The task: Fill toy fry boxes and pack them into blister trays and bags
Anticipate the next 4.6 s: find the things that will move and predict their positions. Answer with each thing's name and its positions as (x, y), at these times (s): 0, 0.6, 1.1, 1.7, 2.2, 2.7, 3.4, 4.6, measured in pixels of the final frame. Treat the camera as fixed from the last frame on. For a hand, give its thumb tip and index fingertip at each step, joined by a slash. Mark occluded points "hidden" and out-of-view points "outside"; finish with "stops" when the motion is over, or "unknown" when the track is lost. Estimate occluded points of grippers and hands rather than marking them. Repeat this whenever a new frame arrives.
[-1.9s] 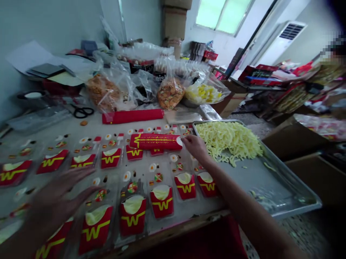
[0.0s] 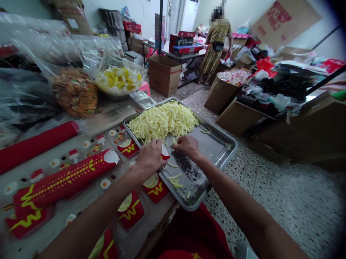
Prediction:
red fry box with yellow W: (163, 153) (149, 131) (142, 142) (148, 147) (164, 151) (160, 153) (176, 142) (167, 136)
left hand: (164, 160)/(162, 143) (156, 138)/(149, 118) (152, 149)/(140, 128) (157, 153)/(148, 128) (171, 158)/(167, 134) (166, 160)/(161, 137) (179, 143)/(176, 131) (174, 142)/(166, 123)
right hand: (175, 146)/(177, 145) (158, 134)/(158, 134) (196, 140)/(191, 137) (191, 153)/(187, 150) (186, 153)/(185, 151) (186, 151)/(182, 152) (178, 138)/(176, 141) (196, 147)/(197, 145)

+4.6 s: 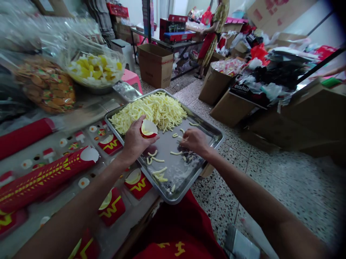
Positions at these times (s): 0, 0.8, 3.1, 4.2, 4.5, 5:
stack of red fry boxes: (46, 176) (46, 176) (18, 197) (33, 178) stops
red fry box with yellow W: (148, 129) (153, 141) hidden hidden hidden hidden
red fry box with yellow W: hidden hidden hidden (115, 149) (131, 145) (129, 145)
left hand: (156, 136)/(146, 115) (160, 148)/(153, 127) outside (121, 159)/(109, 131) (140, 155)/(127, 129) (138, 153)/(127, 129)
right hand: (182, 140)/(183, 138) (171, 134)/(170, 133) (77, 158)/(87, 159) (168, 135)/(164, 126) (174, 158)/(165, 139) (190, 122)/(185, 118)

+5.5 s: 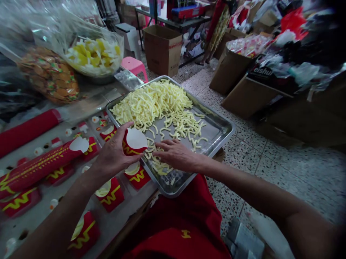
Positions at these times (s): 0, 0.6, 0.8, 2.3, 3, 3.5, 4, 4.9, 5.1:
red fry box with yellow W: (135, 142) (131, 144) (136, 141) (153, 145) (171, 125) (159, 129) (156, 133) (175, 131) (182, 127)
left hand: (144, 153)/(134, 124) (140, 152)/(131, 125) (143, 149)/(133, 121) (153, 157)/(157, 128) (172, 135)/(172, 116) (163, 141)/(158, 115) (159, 144)/(156, 118) (182, 139)/(176, 125) (186, 136)/(182, 119)
right hand: (164, 157)/(154, 153) (192, 134)/(189, 122) (174, 143)/(170, 140) (167, 135)/(170, 138) (174, 127)/(170, 129) (185, 145)/(179, 147) (183, 150)/(178, 146) (178, 131)/(174, 133) (186, 129)/(181, 131)

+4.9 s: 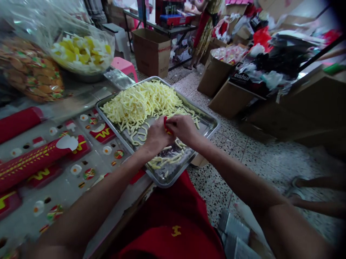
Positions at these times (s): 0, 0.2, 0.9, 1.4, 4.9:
red fry box with yellow W: (168, 126) (174, 122) (163, 126) (163, 135) hidden
left hand: (174, 134)/(168, 121) (178, 130)/(174, 115) (168, 136)/(164, 115) (171, 144)/(163, 123) outside
right hand: (170, 126)/(166, 128) (177, 123)/(173, 126) (190, 138)/(184, 140) (170, 123)/(170, 124) (133, 143)/(126, 122)

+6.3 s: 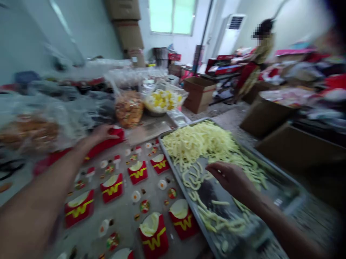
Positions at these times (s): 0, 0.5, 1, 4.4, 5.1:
right hand: (211, 170)/(207, 173) (251, 160)/(239, 166) (222, 197)/(218, 168) (188, 224)/(183, 215) (196, 233)/(185, 227)

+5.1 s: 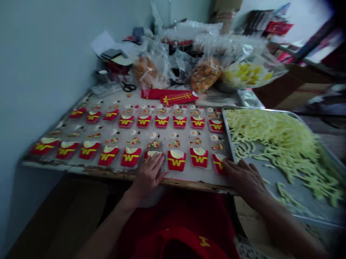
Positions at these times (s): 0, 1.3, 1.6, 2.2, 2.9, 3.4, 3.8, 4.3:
clear plastic bag: hidden hidden (220, 94) (233, 100) (176, 126) (119, 85) outside (33, 181)
bundle of clear plastic bags: hidden hidden (220, 94) (243, 99) (200, 141) (193, 134) (193, 134) hidden
left hand: (165, 173)/(166, 157) (167, 119)/(169, 117) (221, 98)/(221, 90) (231, 99)/(233, 100) (184, 113)/(182, 116) (111, 95)/(109, 100) outside (33, 187)/(24, 196)
right hand: (228, 172)/(220, 165) (236, 102)/(235, 104) (236, 115)/(235, 116) (252, 93)/(243, 100) (194, 123)/(198, 123) (190, 115)/(193, 104) (104, 149)/(91, 146) (93, 153)/(72, 150)

